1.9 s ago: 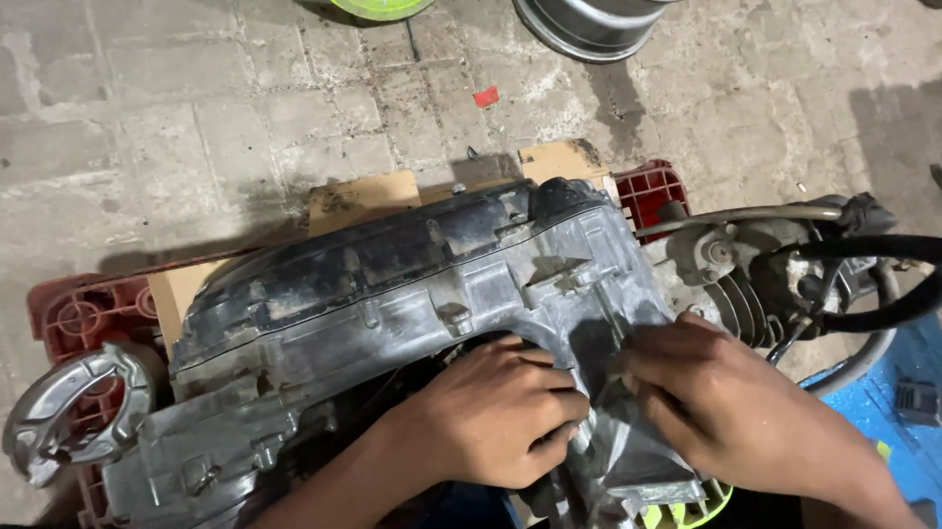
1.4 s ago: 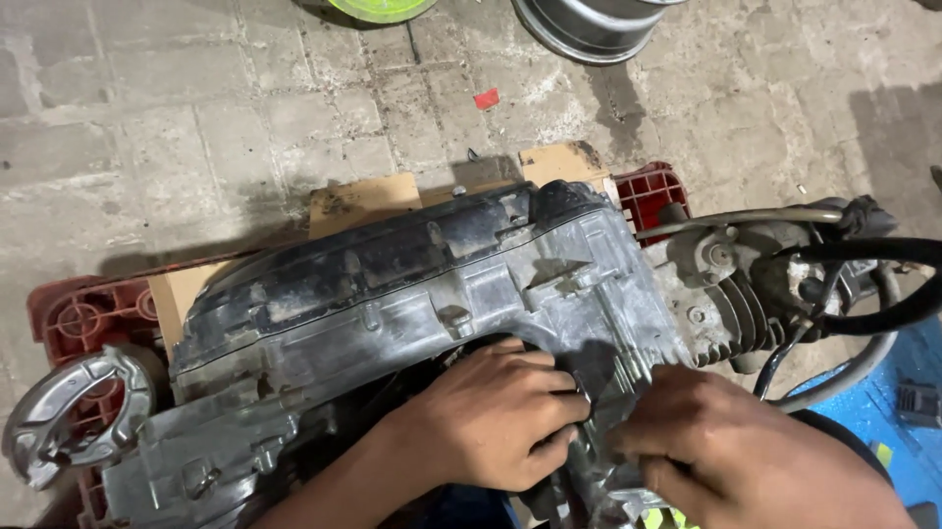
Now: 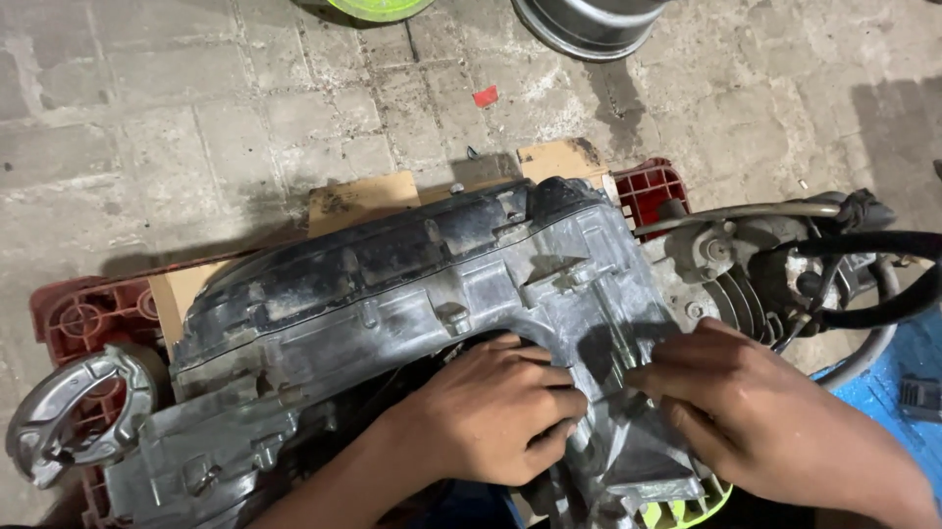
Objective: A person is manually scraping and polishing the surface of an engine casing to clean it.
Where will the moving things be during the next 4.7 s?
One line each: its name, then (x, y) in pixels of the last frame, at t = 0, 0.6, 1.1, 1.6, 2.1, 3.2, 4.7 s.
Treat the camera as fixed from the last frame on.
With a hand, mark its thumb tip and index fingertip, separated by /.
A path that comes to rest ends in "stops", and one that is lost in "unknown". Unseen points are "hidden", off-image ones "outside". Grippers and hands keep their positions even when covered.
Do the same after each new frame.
small piece of dark sandpaper: (636, 394) hidden hidden (644, 381) hidden (598, 393) (634, 374)
thin metal scraper tool: hidden hidden hidden hidden hidden (556, 400) (581, 438)
left hand: (555, 432)/(558, 423) (554, 434)/(558, 421) (557, 434)/(556, 424) (555, 433)/(559, 423) (556, 431)/(561, 422) (575, 398)/(572, 381) (588, 470)/(584, 452)
right hand: (686, 421)/(638, 401) (666, 427)/(634, 420) (671, 426)/(634, 414) (680, 406)/(650, 410) (679, 425)/(642, 406) (633, 411)/(598, 382) (631, 391)/(624, 368)

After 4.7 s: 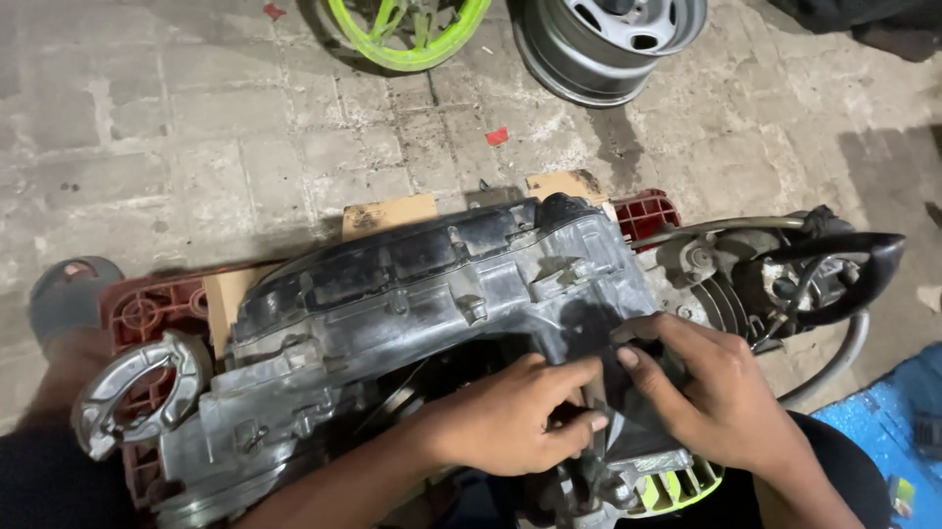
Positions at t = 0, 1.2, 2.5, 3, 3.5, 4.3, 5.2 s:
small piece of dark sandpaper: (633, 350) (652, 341) (684, 344) (651, 344) (655, 336) (621, 373) (622, 363)
thin metal scraper tool: (589, 400) (571, 436) (573, 448) (568, 437) (575, 416) (585, 384) (578, 385)
left hand: (594, 425)/(591, 413) (577, 456)/(570, 461) (569, 469)/(568, 472) (561, 451)/(567, 464) (568, 444)/(580, 450) (562, 441)/(577, 447) (553, 444)/(572, 450)
right hand: (631, 364)/(625, 346) (653, 352)/(649, 338) (686, 354)/(689, 343) (659, 356)/(662, 345) (656, 348)/(657, 336) (621, 393)/(611, 374) (615, 382)/(609, 367)

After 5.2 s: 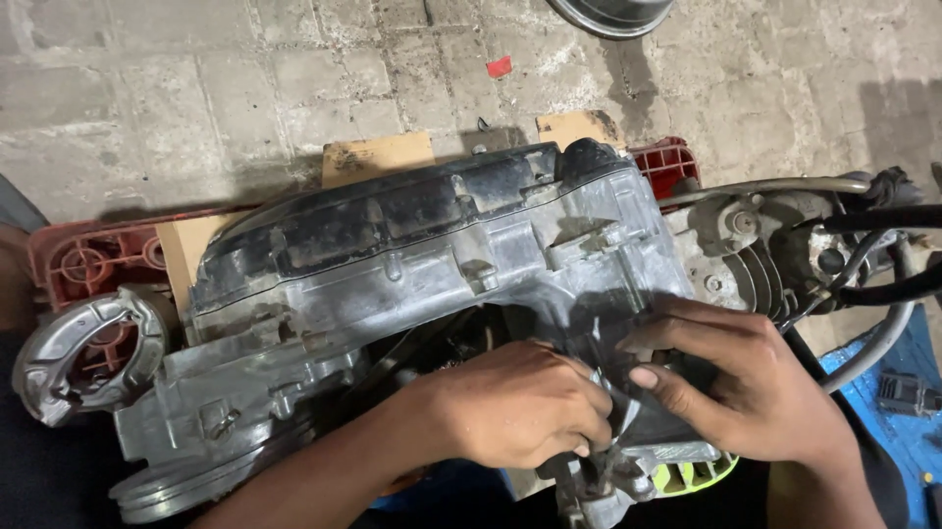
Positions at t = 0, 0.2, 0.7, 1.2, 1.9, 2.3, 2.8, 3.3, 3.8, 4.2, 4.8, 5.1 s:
left hand: (567, 443)/(586, 450) (577, 436)/(595, 443) (569, 445)/(594, 454) (583, 431)/(598, 441) (582, 435)/(598, 443) (576, 443)/(597, 453) (577, 442)/(599, 453) (569, 445)/(598, 461) (571, 448)/(597, 461) (570, 458)/(597, 471) (570, 446)/(595, 462) (569, 458)/(593, 470)

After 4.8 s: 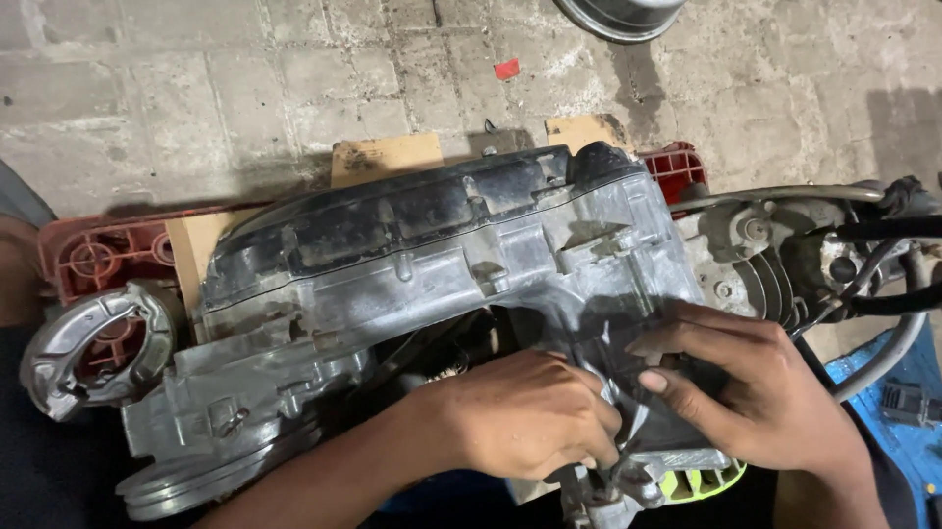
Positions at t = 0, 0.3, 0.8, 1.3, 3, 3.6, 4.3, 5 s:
small piece of dark sandpaper: (665, 361) (663, 364) (664, 361) (663, 360) (737, 315) (716, 283) (679, 278) (630, 300)
thin metal scraper tool: (608, 389) (609, 396) (609, 391) hidden hidden hidden hidden (584, 331)
left hand: (575, 449)/(600, 465) (573, 460)/(597, 473) (576, 457)/(598, 469) (583, 424)/(593, 425) unknown
right hand: (655, 384)/(644, 364) (654, 387)/(645, 366) (658, 385)/(642, 363) (653, 387)/(641, 363) (749, 340)/(742, 322) (739, 330)/(732, 299) (689, 290)/(685, 290) (646, 337)/(653, 342)

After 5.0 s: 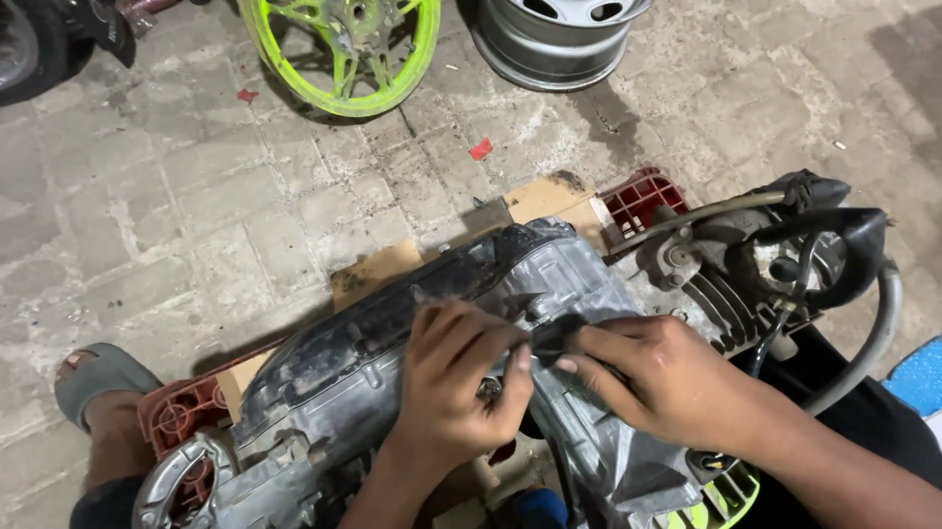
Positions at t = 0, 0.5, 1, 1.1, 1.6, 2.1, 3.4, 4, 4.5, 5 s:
small piece of dark sandpaper: (553, 341) (581, 327) (577, 345) (565, 347) (570, 342) (557, 340) (550, 344) (548, 345) (562, 347) (553, 347)
thin metal scraper tool: (490, 388) (534, 363) (513, 405) (511, 393) (505, 344) (511, 347) (513, 342) (516, 333) (531, 319) (522, 328)
left hand: (523, 350)/(523, 345) (535, 376)/(533, 379) (523, 370)/(527, 381) (498, 345)/(499, 337) (493, 350)/(493, 325) (503, 351)/(495, 327) (503, 349)/(496, 327) (505, 344)/(508, 328) (498, 347)/(512, 298) (505, 352)/(517, 302)
right hand: (573, 371)/(582, 372) (573, 361)/(583, 345) (580, 374)/(578, 379) (575, 375)/(579, 374) (578, 379)/(588, 365) (565, 376)/(577, 374) (568, 368)/(570, 358) (565, 379)/(557, 346) (568, 362)/(583, 356) (564, 368)/(582, 360)

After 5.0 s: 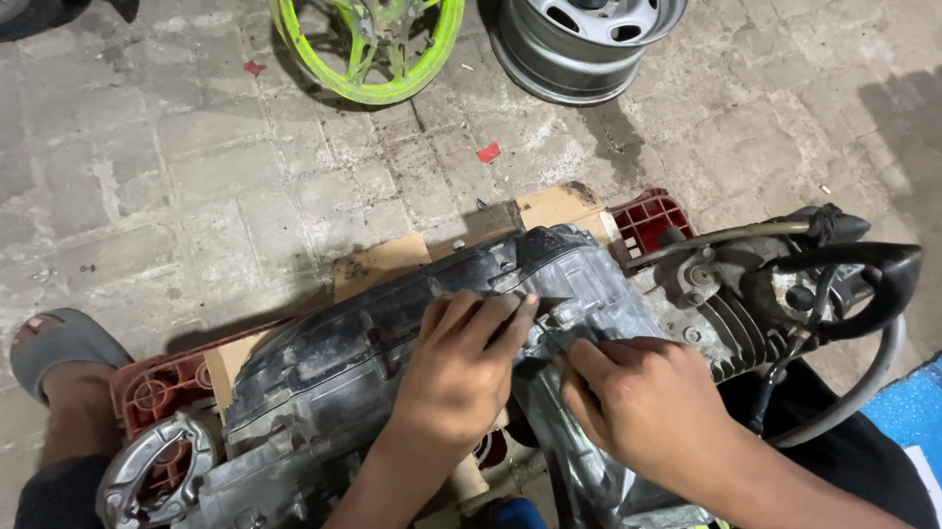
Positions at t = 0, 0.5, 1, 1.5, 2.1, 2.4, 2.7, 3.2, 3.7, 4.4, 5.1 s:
left hand: (518, 350)/(537, 300) (521, 348)/(533, 304) (516, 349)/(530, 308) (499, 352)/(522, 310) (498, 356)/(519, 323) (497, 362)/(519, 316) (497, 357)/(518, 312) (497, 363)/(518, 320) (499, 357)/(516, 332) (497, 360)/(516, 334) (503, 354)/(518, 316)
right hand: (572, 371)/(590, 365) (570, 376)/(584, 370) (571, 370)/(585, 364) (569, 364)/(579, 357) (570, 372)/(578, 365) (570, 366)/(579, 361) (569, 360)/(580, 358) (564, 366)/(576, 363) (564, 370)/(575, 367) (570, 367)/(579, 360) (586, 356)/(588, 344)

